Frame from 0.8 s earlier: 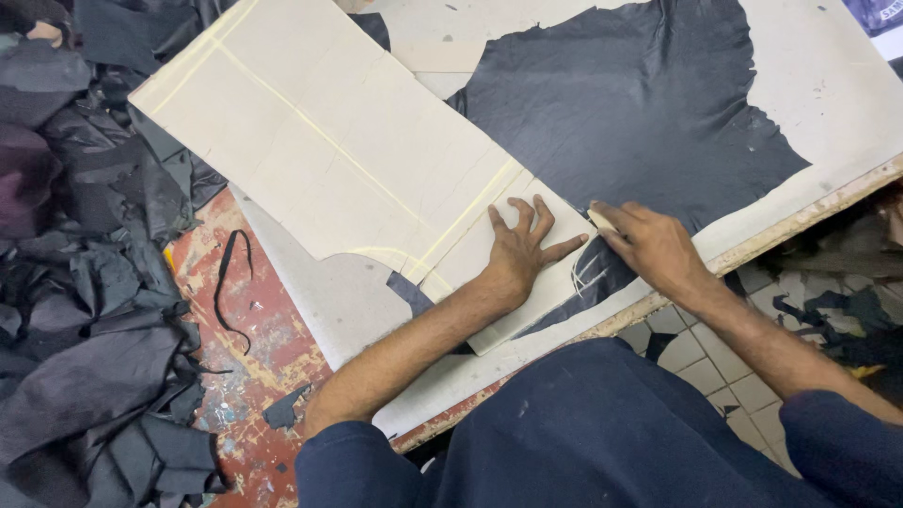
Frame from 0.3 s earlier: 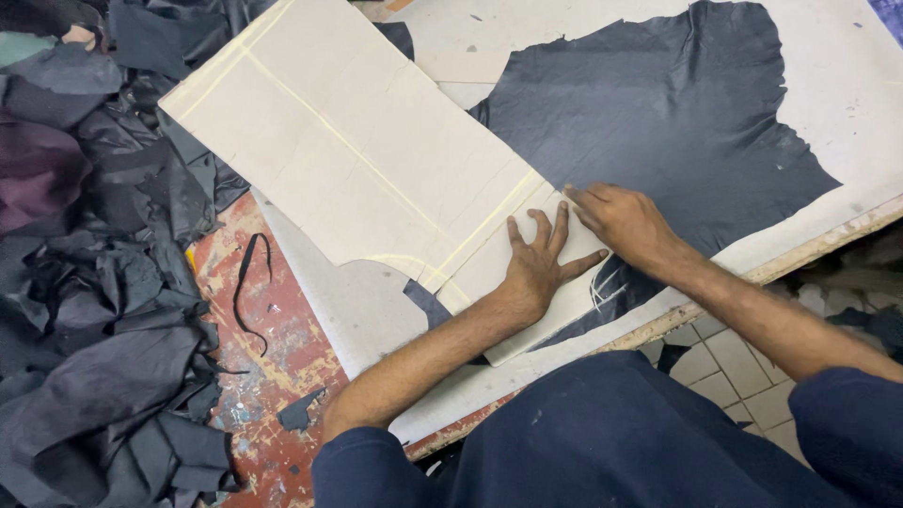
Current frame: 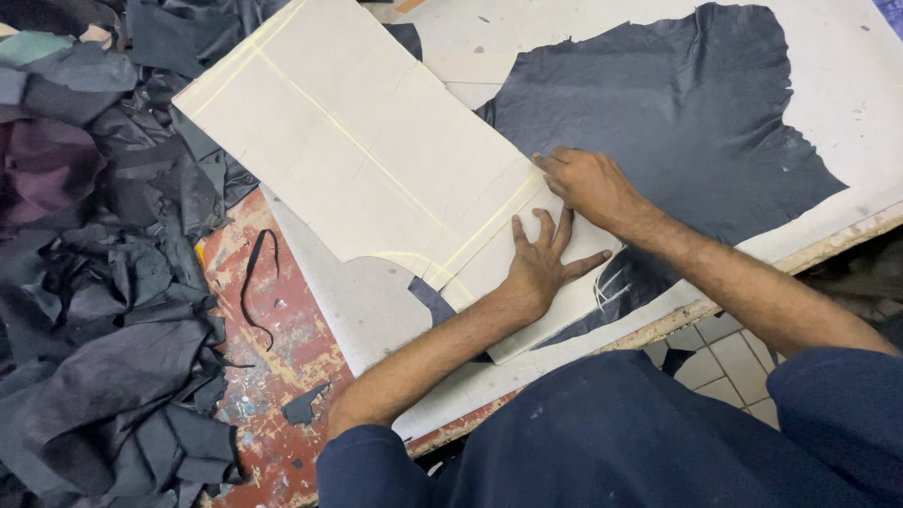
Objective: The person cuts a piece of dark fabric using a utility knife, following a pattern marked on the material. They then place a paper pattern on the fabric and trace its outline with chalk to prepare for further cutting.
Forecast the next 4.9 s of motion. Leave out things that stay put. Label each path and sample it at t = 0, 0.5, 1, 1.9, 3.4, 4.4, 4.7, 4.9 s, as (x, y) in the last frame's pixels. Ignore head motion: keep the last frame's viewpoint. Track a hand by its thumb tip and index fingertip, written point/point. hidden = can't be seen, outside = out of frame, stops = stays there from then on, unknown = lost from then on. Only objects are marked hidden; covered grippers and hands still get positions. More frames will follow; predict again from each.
cardboard pattern with pink printed side: (405, 172) (405, 172) (405, 172) (404, 177) (585, 30) (558, 54) (563, 59) (560, 63)
pale yellow chalk block: (543, 167) (712, 235) (793, 174) (802, 185) stops
left hand: (548, 287)/(612, 256) (538, 275)/(609, 251) (534, 266)/(604, 246) (341, 197)/(280, 217) outside (516, 122)/(489, 98) (517, 127)/(489, 103) (516, 131)/(487, 109)
right hand: (550, 180)/(538, 155) (720, 251)/(717, 224) (777, 189)/(786, 160) (551, 337)/(541, 263) (728, 153)/(714, 144) (664, 199)/(690, 165) stops

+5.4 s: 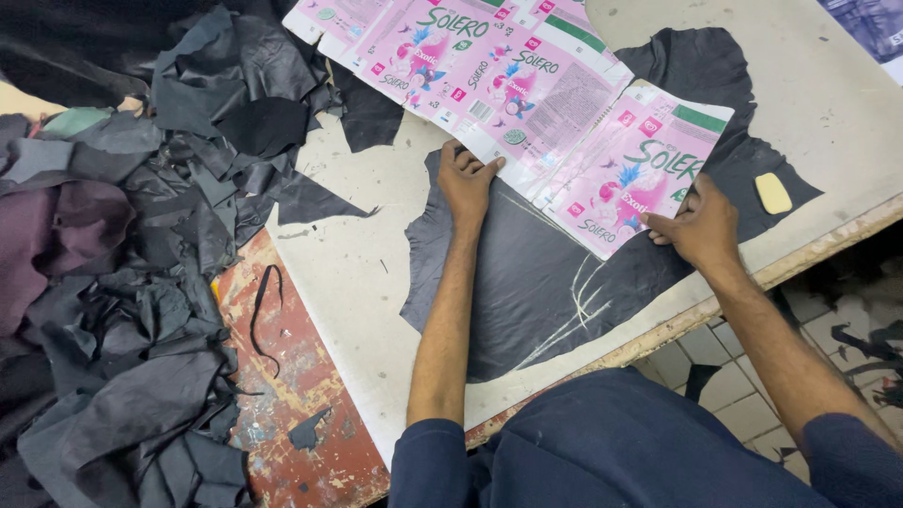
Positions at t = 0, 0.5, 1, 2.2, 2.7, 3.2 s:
cardboard pattern with pink printed side: (531, 96) (524, 94) (508, 100) (500, 79) stops
left hand: (500, 160)/(473, 142) (499, 156)/(470, 136) (497, 160)/(467, 139) (594, 188)/(600, 152) (644, 219)/(647, 148) (644, 219)/(646, 149)
right hand: (647, 215)/(670, 184) (644, 212)/(666, 180) (640, 214)/(674, 177) (629, 231)/(632, 180) (718, 156)/(752, 135) (723, 145)/(741, 139)

